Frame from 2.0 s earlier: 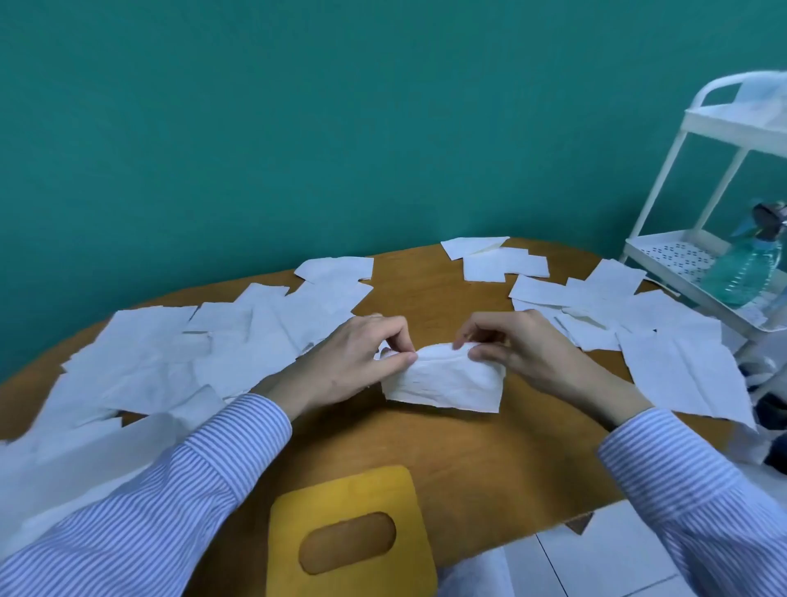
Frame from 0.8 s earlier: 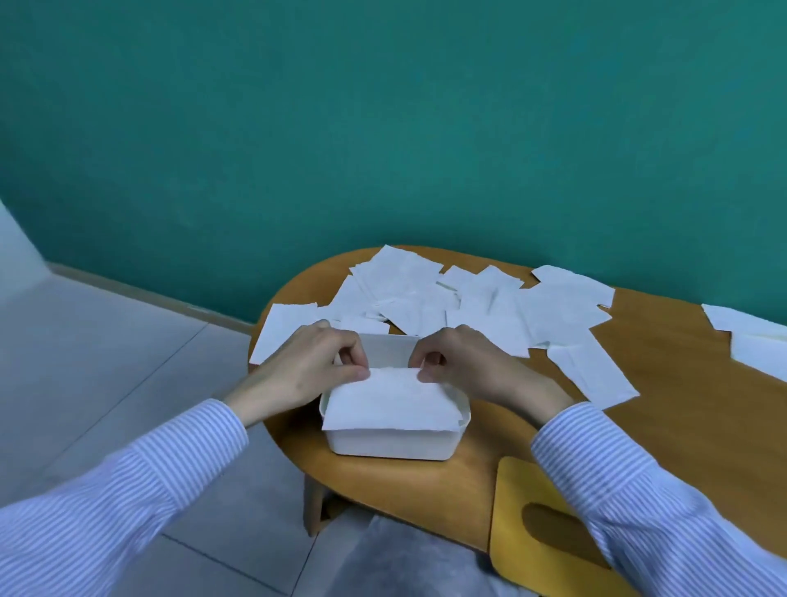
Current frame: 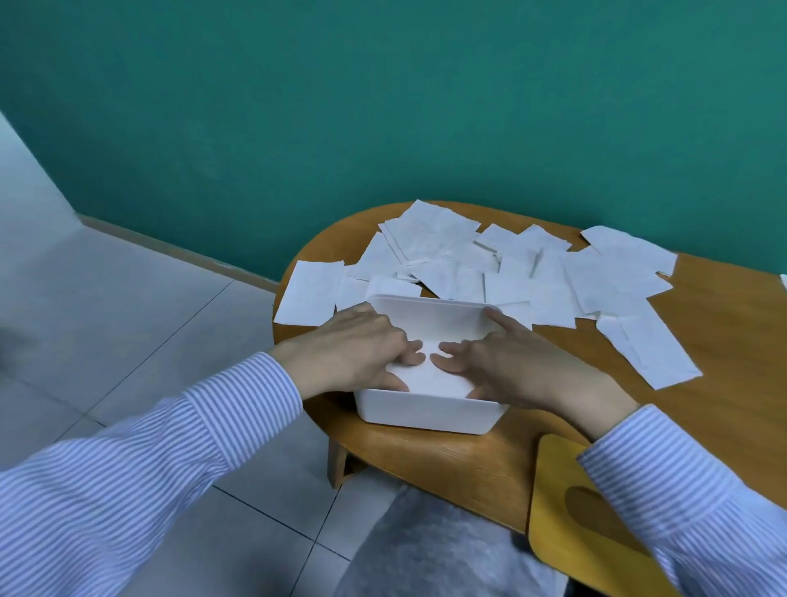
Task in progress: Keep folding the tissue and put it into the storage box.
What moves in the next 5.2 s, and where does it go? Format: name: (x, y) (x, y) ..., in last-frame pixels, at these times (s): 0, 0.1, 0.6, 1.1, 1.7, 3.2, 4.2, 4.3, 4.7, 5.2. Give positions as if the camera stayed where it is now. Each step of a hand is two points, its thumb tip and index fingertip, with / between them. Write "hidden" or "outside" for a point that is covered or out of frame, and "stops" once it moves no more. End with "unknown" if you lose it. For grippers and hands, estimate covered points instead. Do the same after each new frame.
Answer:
white folded tissue: (428, 373) (427, 374) (459, 372) stops
white folded tissue: (649, 345) (649, 345) (649, 345) (664, 346) (691, 410) (743, 463) (733, 476) (733, 476) (739, 485) outside
left hand: (414, 376)/(432, 342) (414, 375)/(431, 346) (476, 341)/(484, 305) (652, 375)/(648, 334) (716, 443)/(707, 425) (692, 404)/(689, 397) (720, 454)/(728, 435) (725, 440)/(725, 421) (716, 430)/(709, 428) (723, 373)/(727, 379)
right hand: (459, 384)/(426, 350) (460, 381)/(426, 352) (504, 358)/(487, 313) (686, 398)/(669, 366) (755, 463)/(729, 452) outside (779, 496)/(750, 440) (786, 482)/(760, 436) (763, 466)/(770, 461) outside

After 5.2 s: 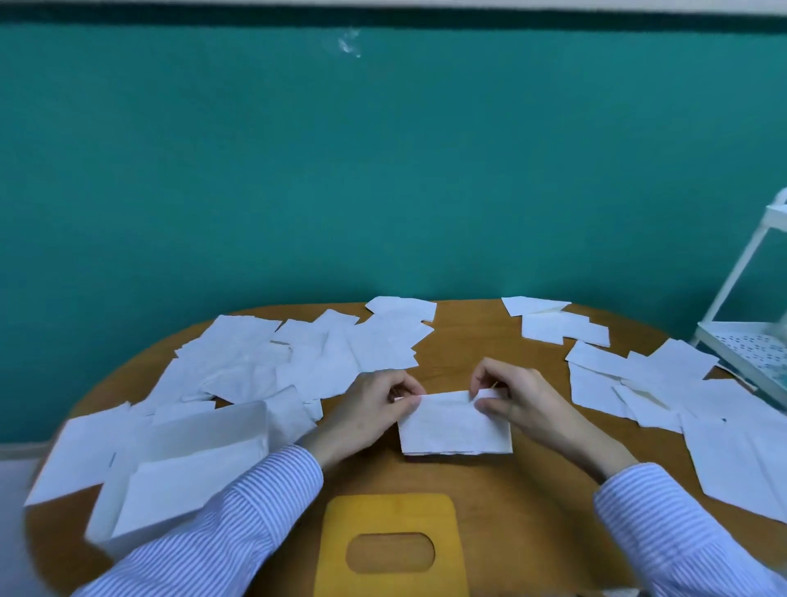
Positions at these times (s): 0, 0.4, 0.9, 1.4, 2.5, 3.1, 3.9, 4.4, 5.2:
white folded tissue: (454, 423) (292, 443) (177, 485) (180, 487) (202, 477) stops
white folded tissue: (289, 414) (289, 414) (289, 414) (289, 414) (289, 414) (287, 414) (439, 421) (442, 453) (470, 464)
white folded tissue: hidden hidden hidden hidden hidden hidden (296, 411) (296, 411) (393, 409)
left hand: (417, 395)/(423, 398) (260, 398)/(267, 384) (152, 457)/(160, 441) (156, 458)/(170, 445) (199, 429)/(218, 414) (274, 391)/(277, 378) (409, 396)/(416, 396) (403, 427)/(405, 414) (413, 411)/(422, 393)
right hand: (479, 403)/(477, 399) (339, 399)/(324, 405) (239, 442)/(217, 450) (235, 446)/(219, 447) (251, 422)/(233, 426) (292, 397)/(293, 390) (482, 406)/(487, 406) (474, 435)/(469, 426) (451, 400)/(437, 400)

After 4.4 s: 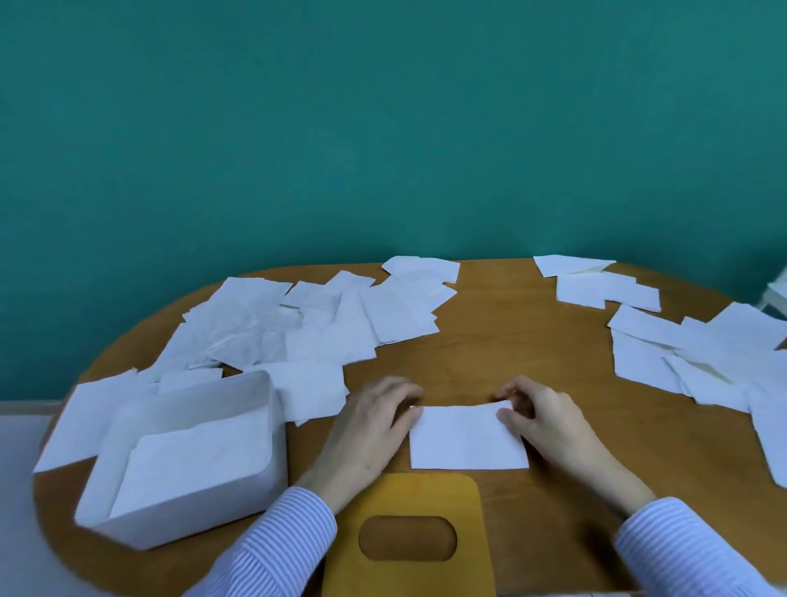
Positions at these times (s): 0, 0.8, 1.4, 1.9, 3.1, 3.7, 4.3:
white folded tissue: (467, 437) (503, 457) stops
white folded tissue: (304, 389) (410, 383) (421, 387) (486, 427) (501, 457) stops
white folded tissue: hidden hidden (430, 414) (430, 414) (416, 388) (418, 384) (525, 419)
left hand: (421, 402)/(424, 386) (434, 383)/(443, 362) (392, 366)/(396, 361) (461, 392)/(469, 387) (391, 389)/(407, 369) (397, 365)/(402, 364) (481, 365)/(491, 365)
right hand: (502, 410)/(497, 400) (476, 370)/(460, 370) (439, 362)/(443, 362) (518, 412)/(525, 410) (411, 412)/(417, 384) (431, 395)/(437, 377) (557, 388)/(548, 389)

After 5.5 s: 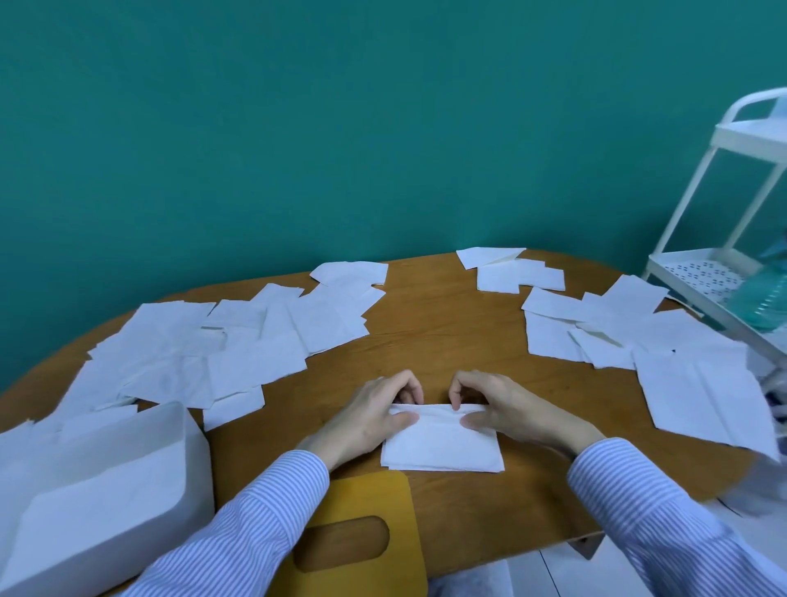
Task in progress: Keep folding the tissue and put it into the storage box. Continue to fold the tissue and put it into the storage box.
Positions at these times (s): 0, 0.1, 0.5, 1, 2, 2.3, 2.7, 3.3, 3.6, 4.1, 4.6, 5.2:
white folded tissue: (443, 443) (436, 439) (282, 426) (59, 518) (98, 515) (126, 496) hidden hidden hidden hidden hidden hidden
white folded tissue: (443, 441) (437, 436) (305, 411) (93, 502) (105, 510) (126, 495) hidden hidden hidden hidden hidden hidden
white folded tissue: (443, 437) (437, 433) (298, 411) (82, 505) (102, 509) (105, 500) stops
white folded tissue: (257, 363) (257, 363) (257, 363) (257, 363) (257, 363) (257, 363) (257, 363) (298, 369) (349, 391) (374, 401) (431, 424) (461, 474)
white folded tissue: hidden hidden hidden hidden hidden hidden hidden hidden hidden (358, 350) (358, 350) (396, 355)
pile of loose white tissues: (229, 335) (229, 335) (229, 335) (229, 335) (229, 335) (229, 335) (229, 335) (262, 344) (311, 355) (324, 352) (318, 356) (318, 356)
left hand: (419, 412)/(421, 406) (412, 406)/(414, 398) (262, 376)/(278, 374) (41, 487)/(59, 476) (90, 522)/(117, 481) (102, 431)/(120, 392) (273, 379)/(254, 341) (331, 402)/(320, 373) (377, 424)/(376, 395) (349, 383)/(359, 365) (393, 396)/(400, 367) (421, 390)/(435, 377)
right hand: (464, 416)/(457, 409) (460, 406)/(458, 405) (340, 361)/(326, 373) (140, 443)/(116, 462) (147, 505)/(114, 487) (147, 427)/(119, 406) (310, 367)/(290, 347) (374, 362)/(346, 363) (389, 387)/(357, 371) (398, 384)/(385, 362) (455, 386)/(451, 387) (468, 404)/(470, 405)

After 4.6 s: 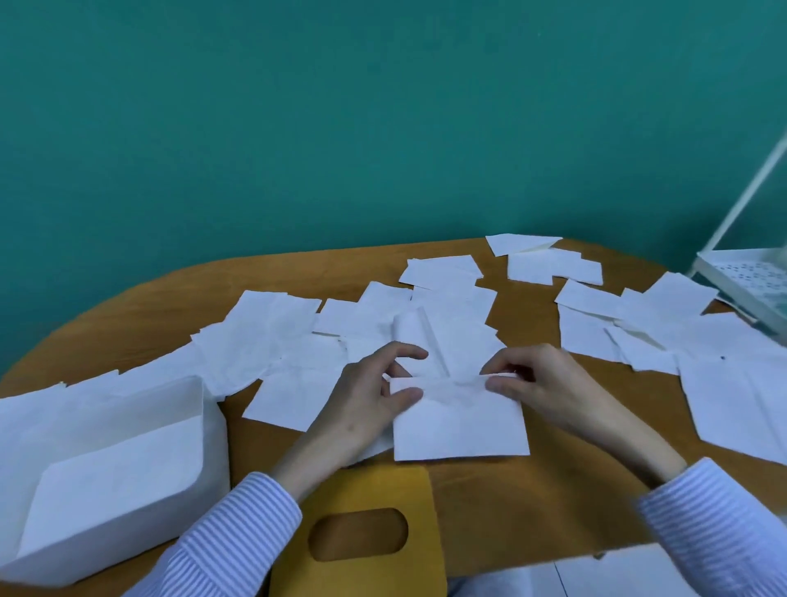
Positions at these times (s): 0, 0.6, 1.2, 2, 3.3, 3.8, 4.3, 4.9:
white folded tissue: (459, 418) (487, 472) (487, 472) (496, 483) (244, 451) (100, 487) (113, 486) (139, 478)
white folded tissue: (416, 336) (422, 340) (427, 376) (496, 474) (240, 448) (91, 488) (100, 488) (121, 476)
left hand: (417, 386)/(427, 355) (447, 381)/(462, 368) (432, 345)/(433, 343) (462, 435)/(469, 431) (187, 407)/(186, 404) (50, 462)/(67, 458) (97, 486)/(111, 449) (118, 440)/(132, 412)
right hand: (485, 379)/(480, 381) (496, 399)/(498, 400) (465, 367)/(468, 371) (542, 434)/(538, 434) (303, 383)/(283, 395) (159, 422)/(134, 440) (135, 471)/(120, 447) (150, 449)/(132, 437)

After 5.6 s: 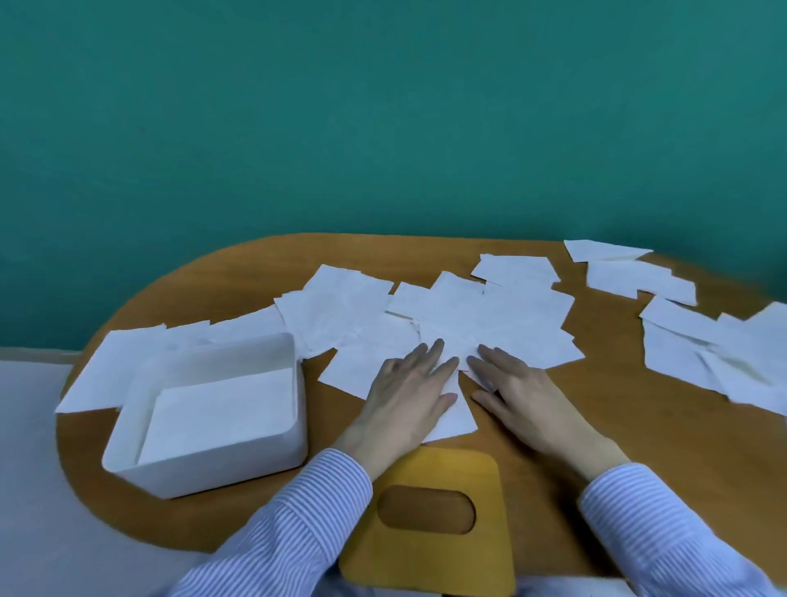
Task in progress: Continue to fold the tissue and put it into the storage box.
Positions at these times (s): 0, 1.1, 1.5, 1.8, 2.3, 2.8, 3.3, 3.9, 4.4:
white tissue sheet: (523, 341) (531, 384) (540, 376) (530, 364) (529, 373) (531, 365) (519, 372) (463, 341) (435, 331)
left hand: (453, 386)/(455, 347) (509, 404)/(501, 409) (512, 384)/(509, 387) (513, 326)/(513, 324) (510, 391)/(510, 383) (505, 367)/(509, 365) (488, 377)/(502, 372) (444, 289)/(453, 293) (428, 286)/(434, 292)
right hand: (477, 392)/(471, 359) (572, 417)/(566, 421) (596, 400)/(584, 395) (579, 344)/(564, 327) (559, 403)/(553, 393) (566, 386)/(561, 384) (551, 399)/(551, 400) (529, 340)/(527, 339) (489, 322)/(480, 313)

